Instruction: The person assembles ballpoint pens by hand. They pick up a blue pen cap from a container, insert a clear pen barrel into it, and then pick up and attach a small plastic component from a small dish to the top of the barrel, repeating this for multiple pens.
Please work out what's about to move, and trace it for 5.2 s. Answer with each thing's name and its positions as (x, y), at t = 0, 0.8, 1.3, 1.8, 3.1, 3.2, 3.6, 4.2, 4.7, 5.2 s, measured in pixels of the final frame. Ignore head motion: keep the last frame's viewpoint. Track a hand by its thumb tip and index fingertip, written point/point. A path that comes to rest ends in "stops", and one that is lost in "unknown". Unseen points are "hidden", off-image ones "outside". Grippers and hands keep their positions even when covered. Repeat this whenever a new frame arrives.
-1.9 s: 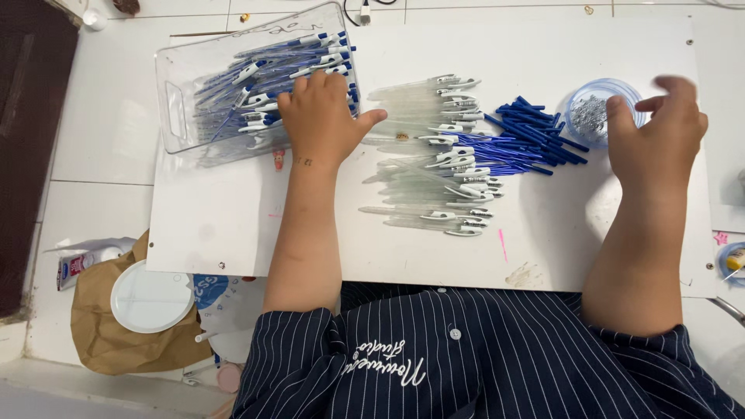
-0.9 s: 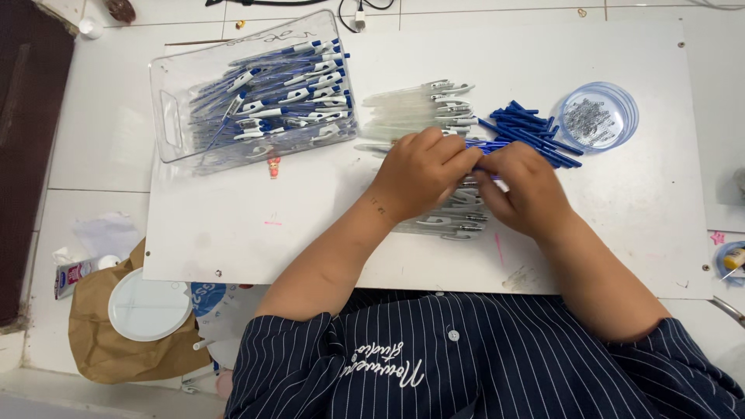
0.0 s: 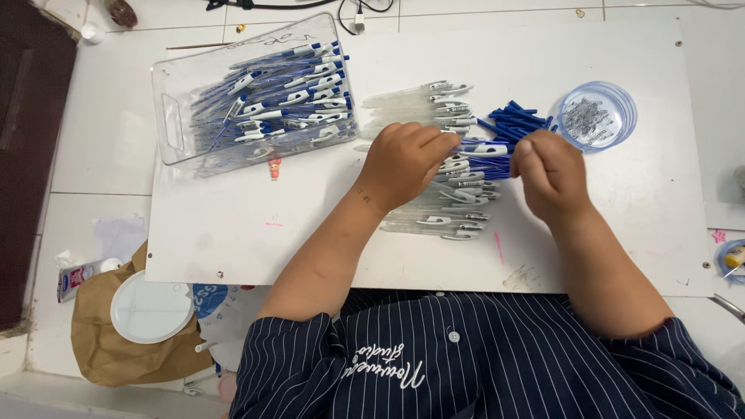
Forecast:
clear pen with white clip: (460, 148) (434, 121) (450, 147) (419, 104) (471, 168) (470, 166) (459, 166) hidden hidden hidden
left hand: (441, 147)/(457, 138) (411, 126)/(434, 125) (434, 128)/(453, 135) (398, 107)/(418, 103) (455, 161)/(466, 159) (455, 162)/(467, 157) (456, 171)/(457, 162) (401, 96)/(381, 87) (366, 90)/(335, 126) (391, 97)/(350, 63)
right hand: (525, 140)/(512, 169) (542, 129)/(540, 131) (483, 155)/(477, 174) (533, 128)/(534, 136) (484, 160)/(481, 156) (485, 163)/(482, 157) (537, 125)/(540, 131) (608, 104)/(611, 104) (589, 107)/(593, 111) (579, 106)/(618, 72)

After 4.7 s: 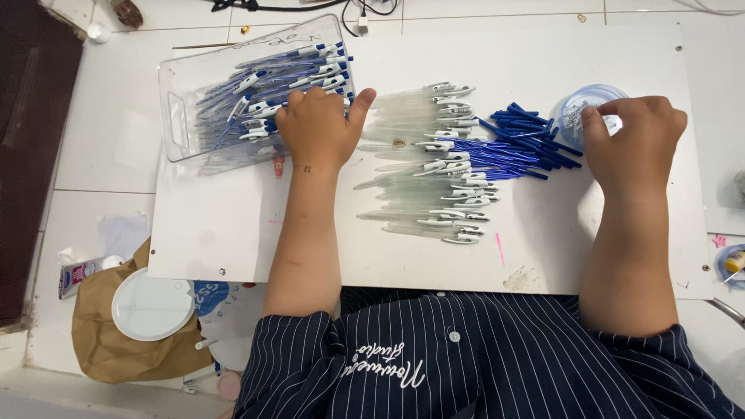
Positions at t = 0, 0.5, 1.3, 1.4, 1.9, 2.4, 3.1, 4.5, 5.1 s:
clear pen with white clip: hidden hidden (431, 170) (441, 166) (490, 142) (479, 138) (477, 133) (471, 135) (448, 118)
blue pen plunger: hidden hidden hidden hidden hidden hidden (549, 127) (529, 137) (541, 123)
left hand: (369, 92)/(338, 127) (393, 99)/(354, 65) (492, 191)/(499, 181) (487, 184)/(503, 179) (453, 149)/(464, 133) (447, 146)/(456, 139) (437, 143)/(451, 136) (434, 146)/(455, 127) (428, 131)/(437, 115)
right hand: (590, 111)/(593, 114) (580, 110)/(618, 76) (471, 186)/(476, 188) (471, 180)/(478, 182) (547, 146)/(544, 129) (543, 139)/(539, 139) (594, 113)/(592, 149) (534, 138)/(532, 137) (550, 128)/(550, 124)

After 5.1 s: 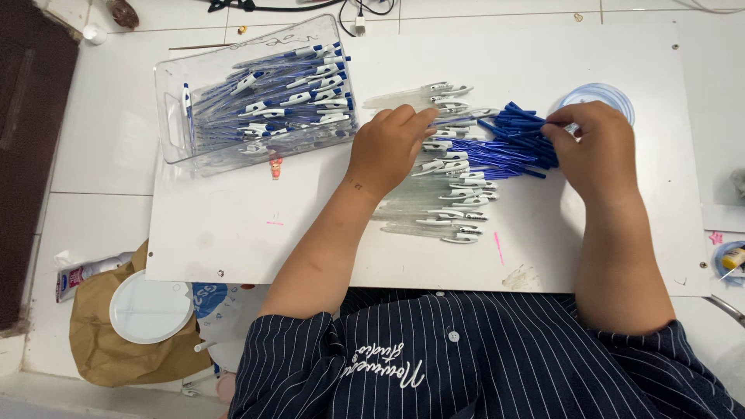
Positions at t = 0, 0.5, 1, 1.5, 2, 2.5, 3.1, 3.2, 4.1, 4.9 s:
clear pen with white clip: (446, 118) (451, 146) (449, 129) (430, 103) (453, 131) (450, 140) (428, 144) hidden hidden hidden
left hand: (426, 131)/(435, 115) (426, 130)/(457, 129) (403, 121)/(434, 104) (412, 118)/(422, 97) (420, 122)/(439, 110) (415, 122)/(443, 111) (402, 148)/(429, 143) (397, 140)/(424, 134) (370, 86)/(338, 77) (462, 151)/(489, 126)
right hand: (547, 128)/(547, 123) (503, 142)/(485, 147) (523, 141)/(520, 140) (539, 133)/(532, 131) (514, 129)/(507, 127) (496, 157)/(488, 147) (602, 109)/(593, 106) (602, 111)/(591, 108) (577, 108)/(586, 97) (478, 165)/(476, 161)

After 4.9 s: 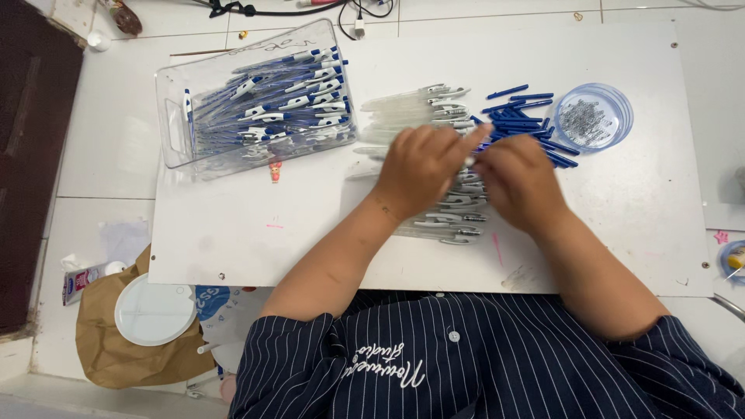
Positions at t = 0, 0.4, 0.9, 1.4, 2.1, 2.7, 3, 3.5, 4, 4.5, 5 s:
clear pen with white clip: (448, 157) (467, 135) (466, 137) (438, 114) (448, 136) (423, 103) (426, 109) (453, 146) (451, 143) (427, 144) hidden
blue pen plunger: hidden hidden (525, 137) (538, 122) hidden hidden hidden hidden hidden hidden hidden
thin blue ink refill: hidden hidden hidden hidden hidden (542, 117) (498, 143) hidden hidden hidden hidden
left hand: (461, 152)/(487, 127) (439, 141)/(450, 129) (440, 139)/(448, 132) (413, 124)/(428, 115) (418, 121)/(436, 120) (396, 114)/(410, 95) (403, 118)/(417, 103) (436, 129)/(456, 128) (424, 124)/(446, 123) (408, 151)/(433, 145) (375, 96)/(348, 82)
right hand: (478, 165)/(475, 161) (523, 129)/(521, 130) (550, 120)/(534, 143) (554, 120)/(546, 119) (505, 137)/(497, 150) (572, 127)/(567, 124) (525, 145)/(518, 148) (502, 142)/(480, 152) (500, 157)/(490, 152) (614, 106)/(599, 97) (594, 106)/(608, 96)

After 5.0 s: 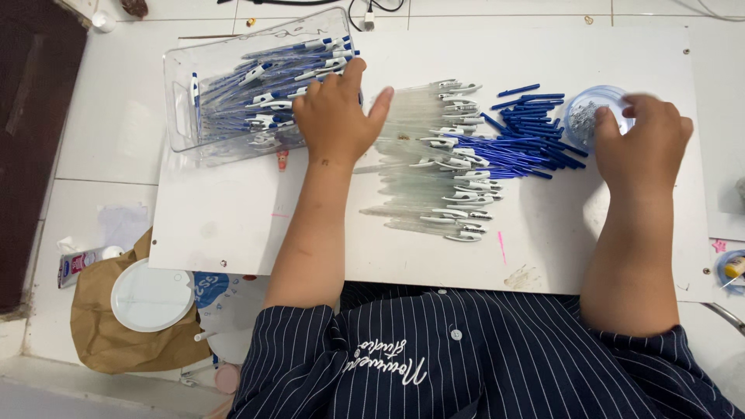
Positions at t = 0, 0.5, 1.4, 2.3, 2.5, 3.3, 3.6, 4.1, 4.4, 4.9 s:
clear pen with white clip: hidden hidden hidden (495, 170) (489, 171) (485, 137) (486, 119) (477, 128) (476, 130) (435, 109)
left hand: (387, 90)/(361, 75) (376, 102)/(351, 120) (424, 113)/(404, 73) (511, 194)/(525, 167) (496, 174)/(511, 161) (467, 142)/(483, 124) (458, 119)/(474, 106) (456, 128)/(470, 121) (454, 130)/(468, 126) (409, 109)/(424, 108)
right hand: (607, 109)/(621, 100) (581, 116)/(586, 111) (557, 117)/(587, 89) (484, 184)/(482, 157) (480, 173)/(483, 163) (541, 134)/(537, 130) (545, 118)/(540, 116) (530, 122)/(526, 131) (544, 122)/(538, 145) (593, 96)/(582, 105)

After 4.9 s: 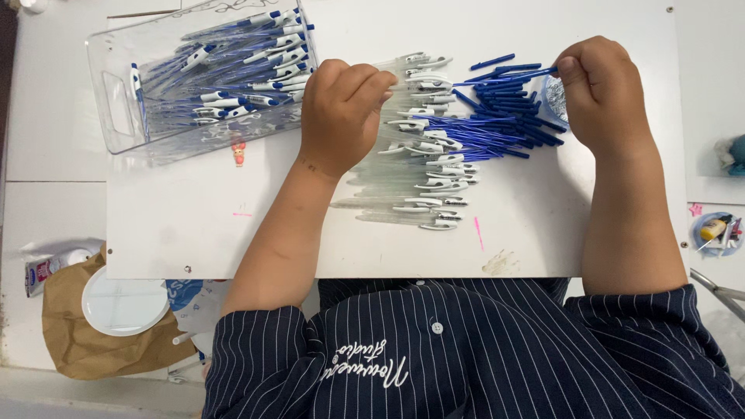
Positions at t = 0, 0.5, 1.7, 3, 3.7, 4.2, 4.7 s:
blue pen plunger: (536, 73) (553, 79) (500, 115) hidden hidden hidden hidden
thin blue ink refill: (483, 81) (499, 87) (455, 120) hidden hidden hidden hidden
left hand: (375, 85)/(389, 84) (370, 87)/(386, 89) (377, 85)/(388, 84) (337, 62)/(316, 40) (355, 109)/(304, 83) (437, 144)/(459, 116) (441, 132)/(461, 102)
right hand: (571, 62)/(559, 73) (583, 66)/(572, 72) (520, 117)/(519, 110) (617, 59)/(620, 62) (606, 57)/(638, 38) (456, 167)/(451, 151) (451, 157)/(450, 152)

